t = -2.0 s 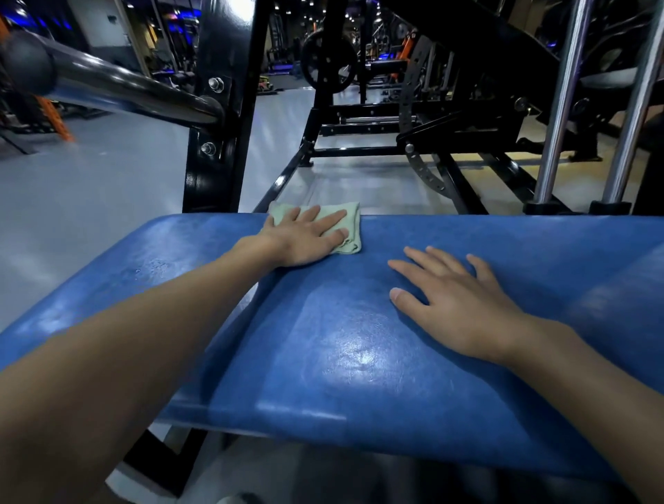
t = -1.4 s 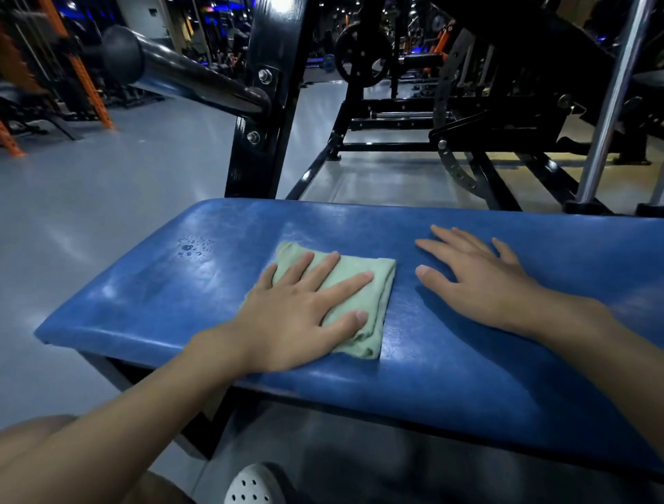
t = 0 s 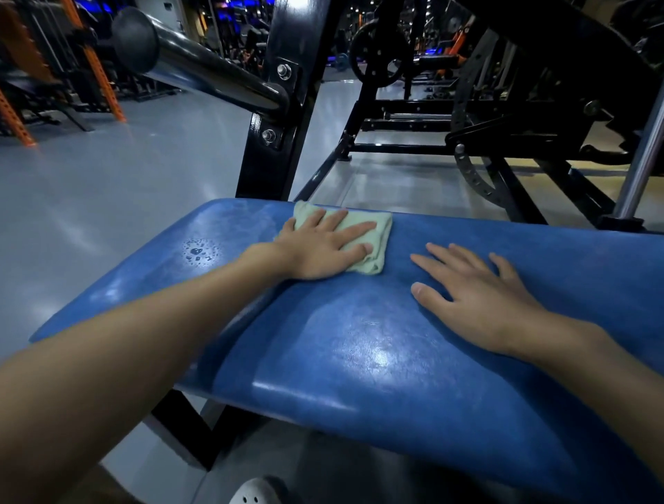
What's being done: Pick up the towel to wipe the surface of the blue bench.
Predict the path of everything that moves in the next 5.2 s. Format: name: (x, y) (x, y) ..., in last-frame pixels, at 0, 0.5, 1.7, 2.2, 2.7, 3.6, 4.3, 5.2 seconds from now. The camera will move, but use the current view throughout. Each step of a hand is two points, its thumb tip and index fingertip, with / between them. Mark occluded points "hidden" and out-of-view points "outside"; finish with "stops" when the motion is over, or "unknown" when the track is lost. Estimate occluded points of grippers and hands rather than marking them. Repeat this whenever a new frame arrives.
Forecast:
light green towel: (340, 238) (319, 271) (284, 278) (280, 265) (282, 237) (276, 212) (222, 271) (154, 310)
left hand: (365, 245)/(370, 219) (350, 282)/(359, 249) (313, 290)/(328, 252) (304, 276)/(318, 241) (307, 247)/(315, 220) (301, 217)/(304, 197) (246, 282)/(265, 246) (182, 325)/(211, 277)
right hand: (415, 281)/(411, 249) (417, 281)/(412, 250) (382, 275)/(381, 246) (353, 265)/(357, 239) (353, 265)/(357, 240) (323, 264)/(327, 238) (298, 261)/(302, 232) (296, 261)/(300, 234)

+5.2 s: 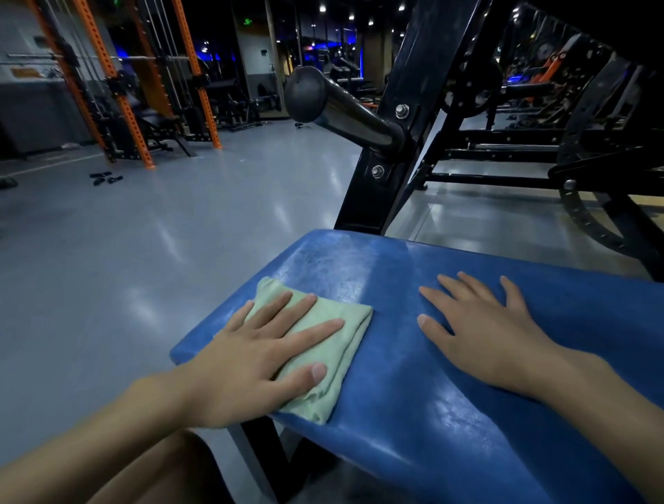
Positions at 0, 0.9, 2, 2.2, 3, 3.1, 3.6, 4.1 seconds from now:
light green towel: (293, 348) (288, 314) (343, 248) (356, 250) (495, 276) (518, 281) (621, 300) (617, 301)
left hand: (321, 370)/(341, 319) (307, 330)/(328, 294) (369, 254)/(371, 234) (382, 256)/(384, 235) (537, 284)/(527, 256) (566, 291)/(551, 261) outside/(661, 278) (569, 288)/(545, 285)
right hand: (420, 309)/(418, 277) (401, 309)/(399, 275) (435, 303)/(434, 273) (439, 307)/(434, 278) outside/(634, 302) outside/(654, 304) outside (578, 287)/(553, 265)

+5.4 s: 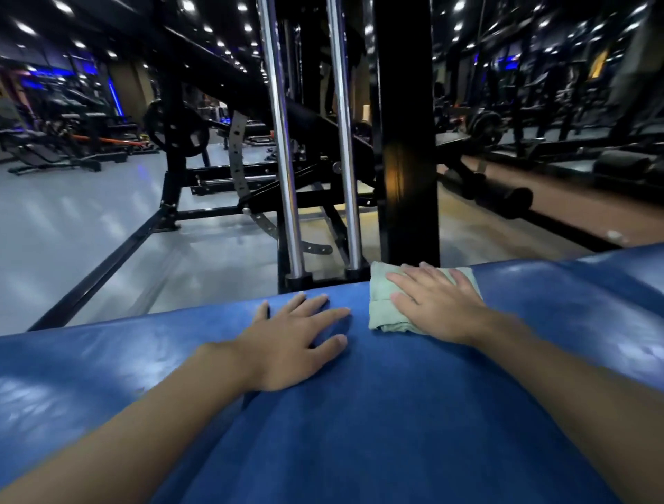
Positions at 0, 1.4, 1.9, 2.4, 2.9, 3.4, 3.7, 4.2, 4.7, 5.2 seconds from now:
light green towel: (423, 298) (567, 308) (464, 330) (380, 348) (230, 389) (103, 429) (118, 415) outside outside outside
left hand: (344, 335)/(350, 305) (433, 358)/(420, 311) (355, 377)/(351, 324) (265, 395)/(273, 336) (101, 428)/(140, 367) (18, 401)/(71, 368) (157, 417)/(178, 357) outside/(33, 367) outside outside
right hand: (397, 289)/(386, 269) (537, 302)/(530, 277) (437, 326)/(431, 294) (349, 346)/(351, 309) (189, 389)/(209, 340) (142, 360)/(167, 324) (216, 384)/(234, 350) (81, 406)/(128, 377) outside outside

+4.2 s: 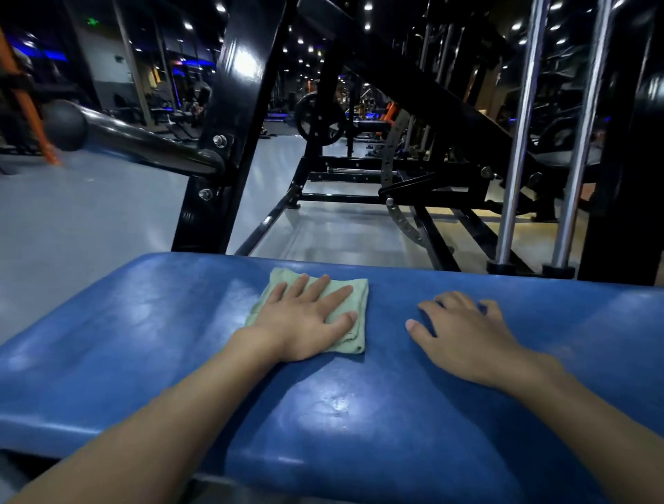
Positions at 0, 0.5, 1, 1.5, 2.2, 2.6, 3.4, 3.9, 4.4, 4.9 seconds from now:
light green towel: (311, 313) (197, 300) (94, 312) (82, 345) (185, 359) (269, 364) (324, 364) (478, 388) outside outside
left hand: (351, 312)/(350, 284) (233, 299)/(234, 273) (134, 302)/(138, 278) (135, 335)/(147, 303) (234, 354)/(242, 316) (318, 363)/(320, 322) (246, 365)/(256, 348) (383, 370)/(369, 342) (651, 402)/(612, 363) outside
right hand: (410, 315)/(414, 307) (257, 314)/(261, 296) (231, 328)/(237, 302) (257, 330)/(263, 307) (334, 338)/(334, 306) (421, 345)/(412, 314) (286, 374)/(279, 337) (447, 391)/(421, 344) outside outside

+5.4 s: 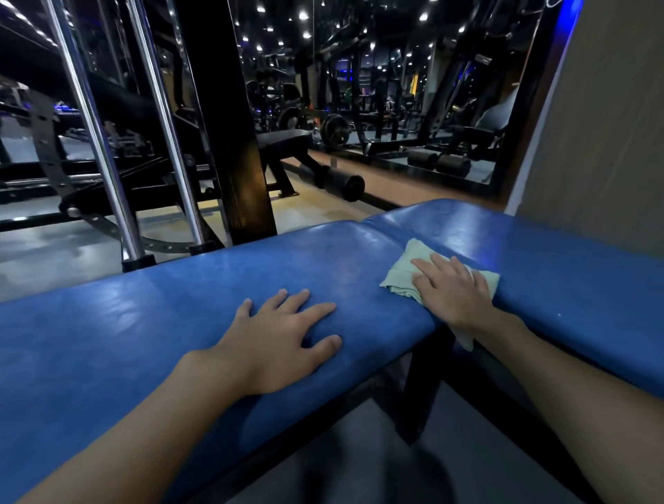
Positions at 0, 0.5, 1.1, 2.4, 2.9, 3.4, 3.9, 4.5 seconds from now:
light green towel: (441, 285) (385, 318) (169, 409) hidden hidden hidden hidden hidden
left hand: (343, 336)/(334, 299) (239, 394)/(249, 336) outside unknown
right hand: (417, 273)/(413, 258) (358, 310)/(350, 287) (109, 428)/(110, 378) unknown

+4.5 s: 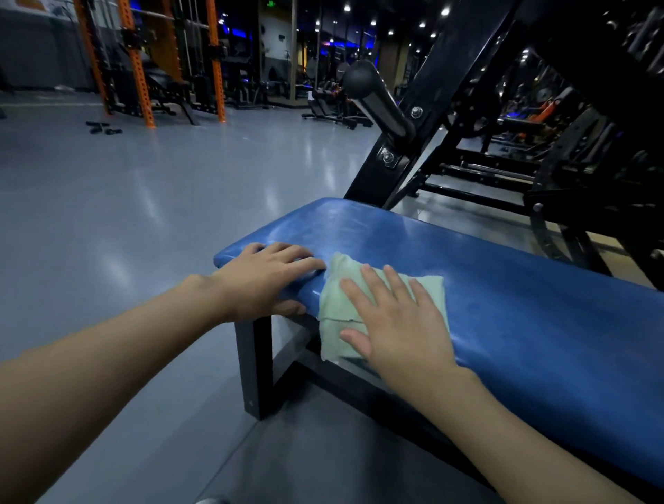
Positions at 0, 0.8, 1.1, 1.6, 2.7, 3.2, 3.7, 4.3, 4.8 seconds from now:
light green towel: (382, 312) (464, 347) (478, 353) (528, 374) (601, 411) outside outside outside outside
left hand: (308, 311)/(325, 264) (363, 329)/(371, 281) (377, 341)/(377, 284) (402, 351)/(417, 295) (479, 395)/(500, 343) (522, 415)/(544, 359) (546, 422)/(576, 371) (628, 467)/(622, 398) outside
right hand: (346, 338)/(359, 299) (421, 366)/(418, 330) (438, 376)/(432, 335) (474, 406)/(475, 341) (543, 418)/(566, 361) (619, 420)/(656, 401) outside outside outside

